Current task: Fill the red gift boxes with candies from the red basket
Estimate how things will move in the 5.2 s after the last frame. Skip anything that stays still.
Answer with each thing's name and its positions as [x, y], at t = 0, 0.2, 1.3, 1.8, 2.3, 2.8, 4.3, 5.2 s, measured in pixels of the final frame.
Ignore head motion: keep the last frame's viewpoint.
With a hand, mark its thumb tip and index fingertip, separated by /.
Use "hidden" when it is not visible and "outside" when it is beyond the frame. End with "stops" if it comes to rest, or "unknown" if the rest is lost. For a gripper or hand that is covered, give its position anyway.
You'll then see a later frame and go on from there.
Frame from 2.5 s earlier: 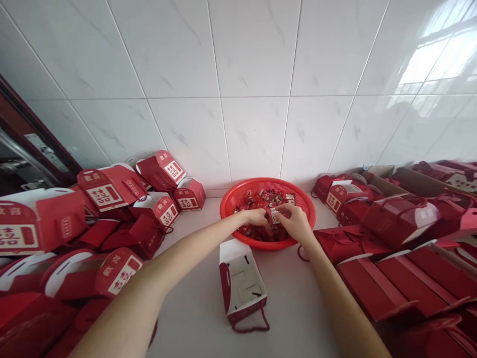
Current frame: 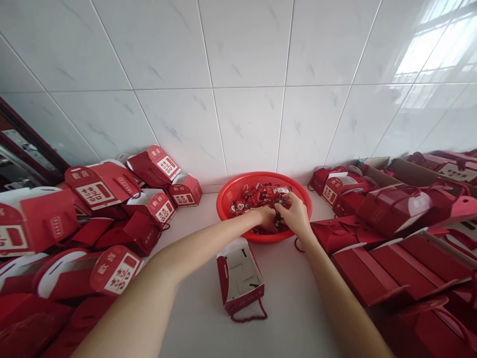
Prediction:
handful of red wrapped candies: [283, 203] [284, 202] [283, 201] [281, 196] [281, 196] [293, 193] [298, 195] [287, 195]
yellow and red wrapped candy: hidden hidden hidden hidden hidden hidden [253, 189] [270, 187]
left hand: [274, 232]/[277, 225] [275, 228]/[277, 221] [259, 210]/[259, 208] [271, 200]/[269, 196] [271, 199]/[273, 196] [275, 224]/[272, 221] [250, 186]/[253, 186] [270, 183]/[268, 178]
right hand: [277, 203]/[279, 201] [277, 203]/[279, 201] [278, 202]/[280, 201] [280, 195]/[282, 196] [280, 193]/[285, 195] [293, 190]/[294, 189] [300, 192]/[302, 193] [281, 192]/[283, 189]

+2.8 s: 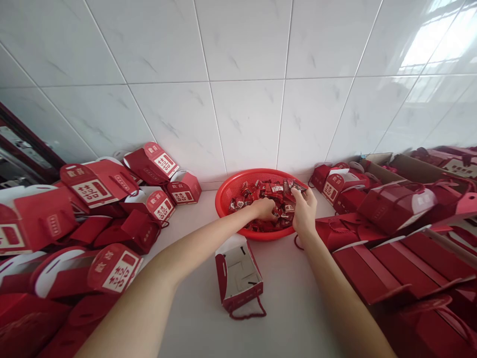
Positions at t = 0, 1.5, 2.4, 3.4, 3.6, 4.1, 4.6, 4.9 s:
handful of red wrapped candies: [293, 190] [298, 193] [287, 193] [285, 193] [284, 193] [282, 194] [286, 193] [286, 193]
yellow and red wrapped candy: hidden [252, 186] [269, 184] [271, 192] [271, 192] [271, 192] [265, 193] [251, 212]
left hand: [275, 221]/[272, 219] [249, 183]/[252, 183] [269, 180]/[268, 176] [263, 202]/[271, 182] [261, 199]/[267, 182] [270, 200]/[276, 191] [256, 197]/[259, 182] [240, 202]/[248, 200]
right hand: [293, 187]/[294, 186] [300, 189]/[302, 190] [280, 190]/[282, 186] [287, 184]/[289, 188] [286, 184]/[289, 187] [285, 185]/[286, 187] stops

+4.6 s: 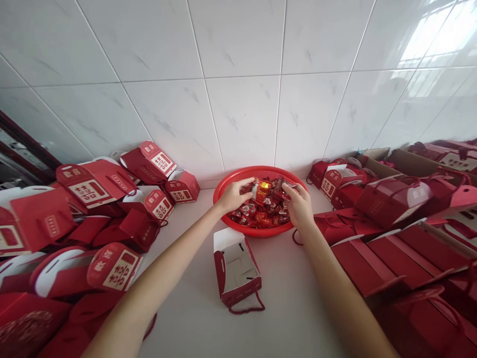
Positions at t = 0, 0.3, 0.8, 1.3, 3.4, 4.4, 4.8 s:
yellow and red wrapped candy: [262, 190] [250, 211] stops
left hand: [254, 194]/[257, 180] [238, 200]/[246, 198] [262, 206]/[259, 199] [248, 198]/[253, 198] unknown
right hand: [282, 183]/[284, 184] [281, 184]/[283, 184] [281, 185]/[283, 185] [280, 186]/[283, 185] [277, 187]/[278, 184] [267, 193]/[270, 190] [268, 191]/[270, 189]

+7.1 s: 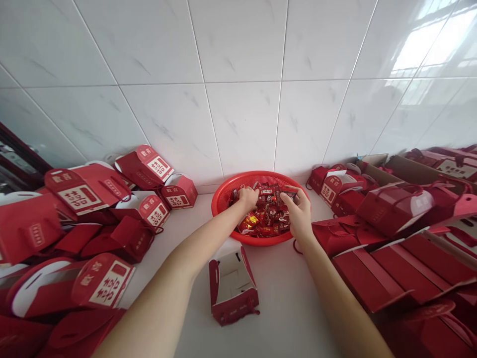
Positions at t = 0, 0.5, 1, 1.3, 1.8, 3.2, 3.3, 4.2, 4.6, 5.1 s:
left hand: [256, 209]/[257, 196] [248, 202]/[251, 199] [251, 198]/[249, 192] [252, 200]/[252, 191] [250, 212]/[252, 199] [253, 217]/[251, 210] [252, 221]/[251, 211] unknown

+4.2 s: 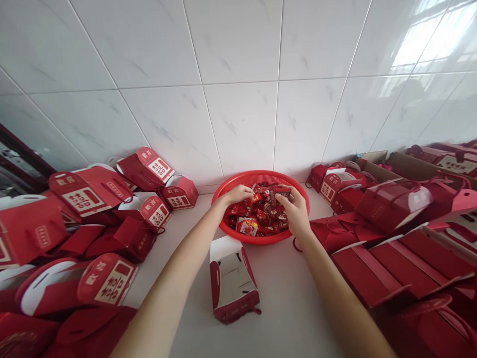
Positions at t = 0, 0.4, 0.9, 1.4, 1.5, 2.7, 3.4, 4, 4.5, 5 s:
handful of red wrapped candies: [280, 195] [281, 195] [278, 197] [272, 202] [268, 203] [277, 198] [278, 197] [267, 202] [266, 201] [261, 205]
red wrapped candy with white label: hidden [255, 193] [254, 195] [255, 199] [258, 193] [271, 195] [272, 194] [260, 203] [262, 198] [254, 207]
right hand: [276, 193]/[277, 188] [277, 191]/[278, 186] [275, 192]/[274, 189] [268, 193]/[266, 194] [268, 194]/[266, 195] [274, 193]/[279, 190] [275, 192]/[279, 190] [265, 200]/[266, 195] [266, 194]/[268, 193] [259, 204]/[262, 195]

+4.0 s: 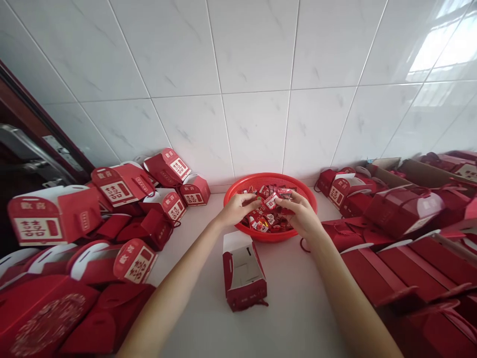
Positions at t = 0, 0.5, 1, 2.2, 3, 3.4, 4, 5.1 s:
open red gift box with cord handle: [244, 272] [244, 272] [244, 272] [244, 272] [241, 301] [239, 302] [243, 279] [248, 275]
handful of red wrapped candies: [277, 200] [277, 198] [273, 201] [269, 210] [243, 269] [243, 275] [245, 265] [249, 243]
red wrapped candy with white label: [271, 200] [273, 195] [266, 202] [262, 217] [241, 285] [242, 287] [241, 272] hidden
left hand: [265, 201]/[267, 203] [262, 207]/[260, 199] [255, 209]/[252, 196] [234, 230]/[228, 239] [216, 279]/[233, 272] [219, 268]/[233, 269] [232, 242]/[242, 242] [240, 238]/[246, 235]
right hand: [276, 198]/[277, 193] [277, 192]/[278, 192] [272, 199]/[273, 193] [265, 211]/[266, 203] [239, 282]/[237, 267] [239, 283]/[231, 271] [239, 267]/[233, 252] [234, 233]/[243, 237]

